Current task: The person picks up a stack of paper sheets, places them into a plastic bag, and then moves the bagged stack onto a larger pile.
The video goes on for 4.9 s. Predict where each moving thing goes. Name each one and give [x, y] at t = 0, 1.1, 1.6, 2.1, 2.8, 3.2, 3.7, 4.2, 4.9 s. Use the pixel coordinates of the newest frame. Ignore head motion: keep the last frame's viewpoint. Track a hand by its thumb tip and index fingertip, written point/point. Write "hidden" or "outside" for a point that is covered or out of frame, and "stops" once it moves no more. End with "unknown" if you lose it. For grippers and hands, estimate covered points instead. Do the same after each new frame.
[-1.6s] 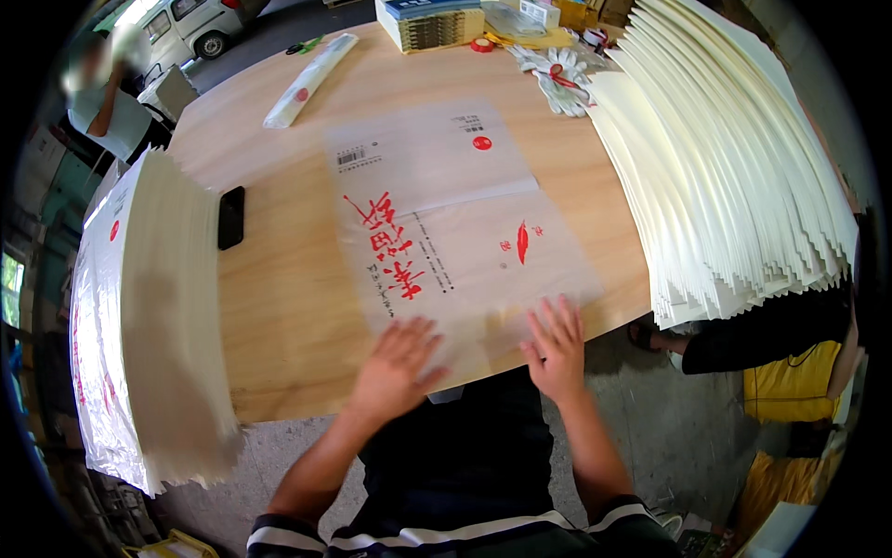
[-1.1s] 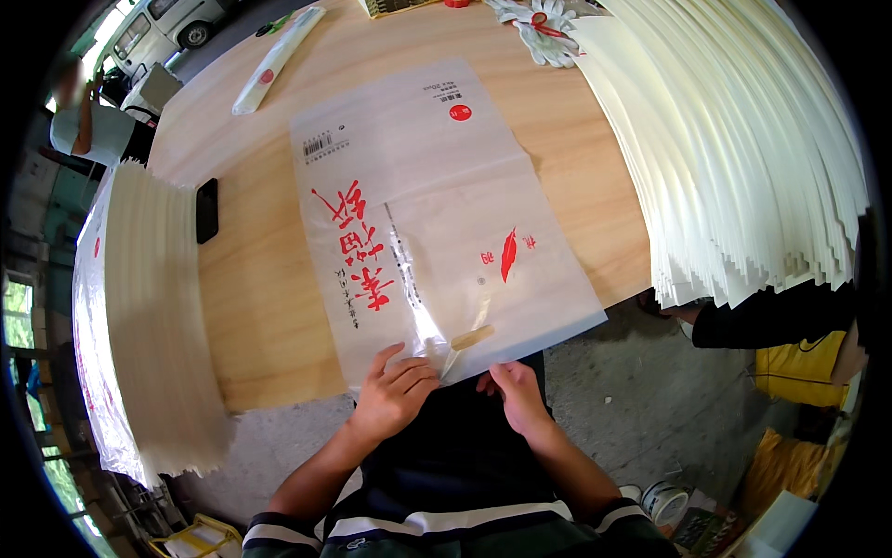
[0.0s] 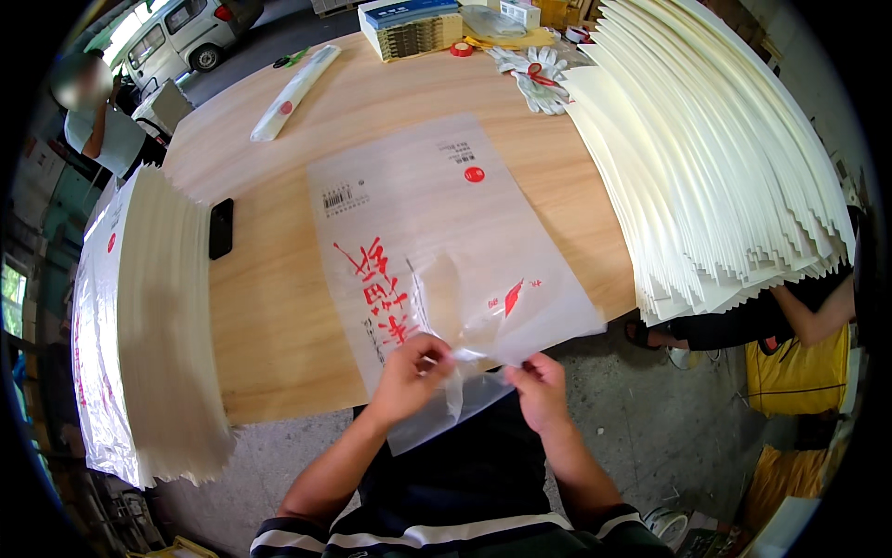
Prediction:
clear plastic bag with red print: [438, 265] [451, 309] [448, 286] [425, 127] [423, 96] [394, 195] [340, 232] [459, 244] [452, 241]
left hand: [446, 360]/[444, 353] [406, 350]/[398, 324] [369, 322]/[355, 310] [283, 97]/[252, 84] [296, 173]/[288, 161] [308, 190]/[290, 177] [289, 190]/[289, 163] [448, 223]/[432, 153] [386, 242]/[377, 219]
right hand: [512, 369]/[516, 352] [545, 326]/[549, 311] [552, 303]/[554, 289] [545, 90]/[559, 69] [523, 132]/[527, 108] [493, 178]/[493, 169] [425, 246]/[430, 226] [471, 252]/[519, 197] [551, 270]/[568, 264]

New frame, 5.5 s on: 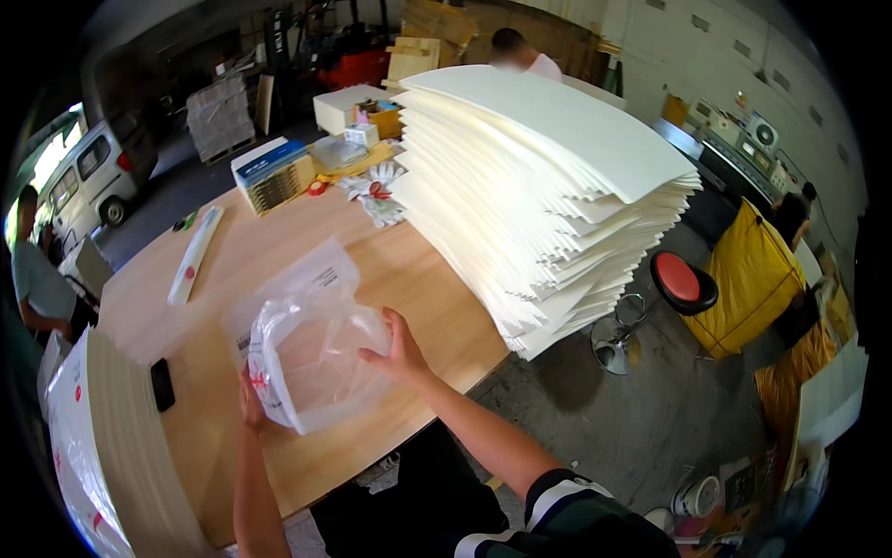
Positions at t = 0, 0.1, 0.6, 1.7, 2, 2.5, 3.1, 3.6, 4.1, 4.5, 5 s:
clear plastic bag with red print: [307, 342] [254, 370] [254, 370] [254, 370] [254, 370] [254, 370] [254, 370] [254, 370] [254, 370] [256, 361] [288, 374]
thin stack of white paper sheets: [564, 119] [564, 119] [560, 118] [523, 263] [517, 279] [540, 310] [487, 257] [522, 302] [533, 325] [443, 406] [408, 374]
left hand: [239, 372]/[253, 358] [220, 369]/[231, 352] [231, 390]/[261, 323] [432, 302]/[426, 252] [405, 342]/[397, 288] [418, 386]/[414, 341] [487, 456]/[458, 401] [465, 450]/[401, 383] [384, 438]/[339, 407] [300, 375]/[291, 354] [440, 416]/[441, 393]
right hand: [368, 344]/[381, 319] [401, 354]/[416, 323] [632, 203]/[629, 175] [709, 288]/[710, 238] [695, 215]/[654, 227] [675, 276]/[664, 260] [500, 408]/[489, 395] [533, 413]/[526, 401] [567, 435]/[568, 432] [531, 460]/[533, 453] [450, 420]/[454, 407]

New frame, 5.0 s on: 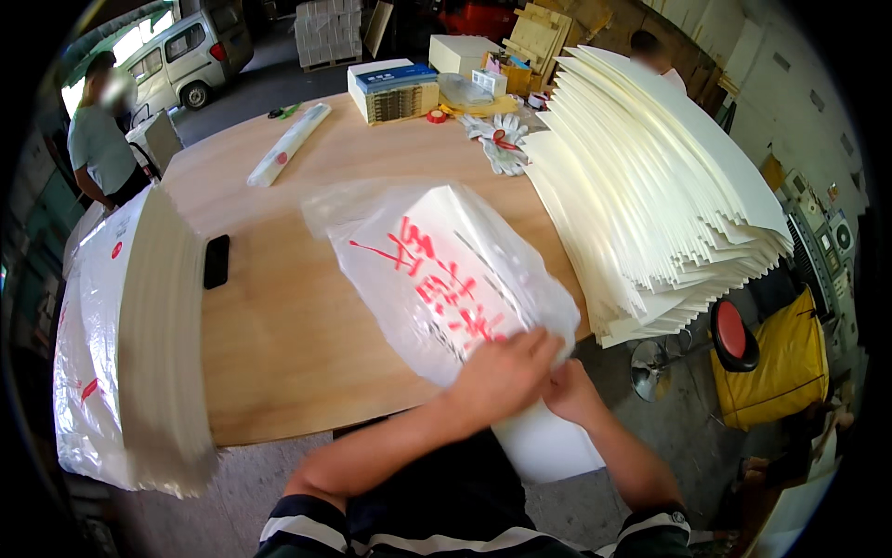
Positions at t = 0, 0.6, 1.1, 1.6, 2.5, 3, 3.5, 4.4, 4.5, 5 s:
clear plastic bag with red print: [443, 276] [472, 248] [452, 277] [400, 277] [445, 301] [450, 311] [454, 302] [447, 296] [443, 295] [431, 293]
thin stack of white paper sheets: [495, 321] [467, 291] [450, 296] [414, 300] [445, 317] [442, 320] [444, 308] [444, 297] [441, 297] [433, 296]
left hand: [539, 369]/[552, 346] [413, 360]/[401, 333] [403, 423]/[392, 412] [391, 419]/[380, 402] [415, 439]/[416, 427] [415, 445]/[422, 431] [478, 411]/[477, 389] [417, 427]/[421, 395] [379, 427]/[384, 407] [378, 457]/[380, 458]
right hand: [528, 379]/[533, 368] [504, 311]/[505, 302] [481, 269]/[483, 270] [471, 318]/[491, 274] [555, 320]/[528, 316] [549, 385]/[526, 363] [499, 401]/[494, 378] [491, 377]/[487, 362] [491, 378]/[488, 360] [489, 369]/[489, 354]

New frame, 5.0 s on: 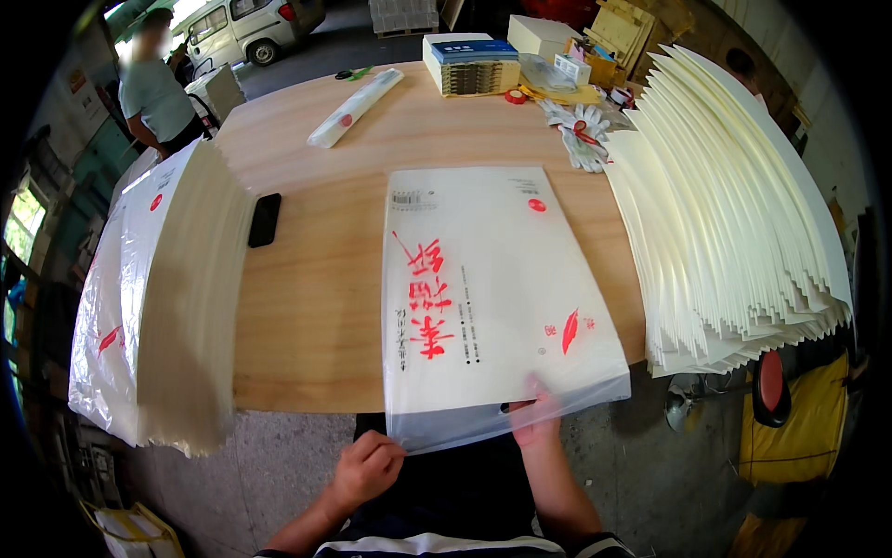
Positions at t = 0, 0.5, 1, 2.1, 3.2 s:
clear plastic bag with red print: [488, 296] [482, 302] [482, 307] [488, 311] [105, 294]
thin stack of white paper sheets: [488, 289] [482, 296] [483, 301] [488, 304] [105, 283]
left hand: [398, 452]/[399, 454] [367, 402]/[374, 388] [393, 410]/[389, 387] [404, 408]/[401, 384] [69, 356]/[63, 327]
right hand: [532, 377]/[535, 360] [530, 380]/[522, 370] [618, 429]/[613, 423] [580, 406]/[576, 395] [121, 322]/[130, 305]

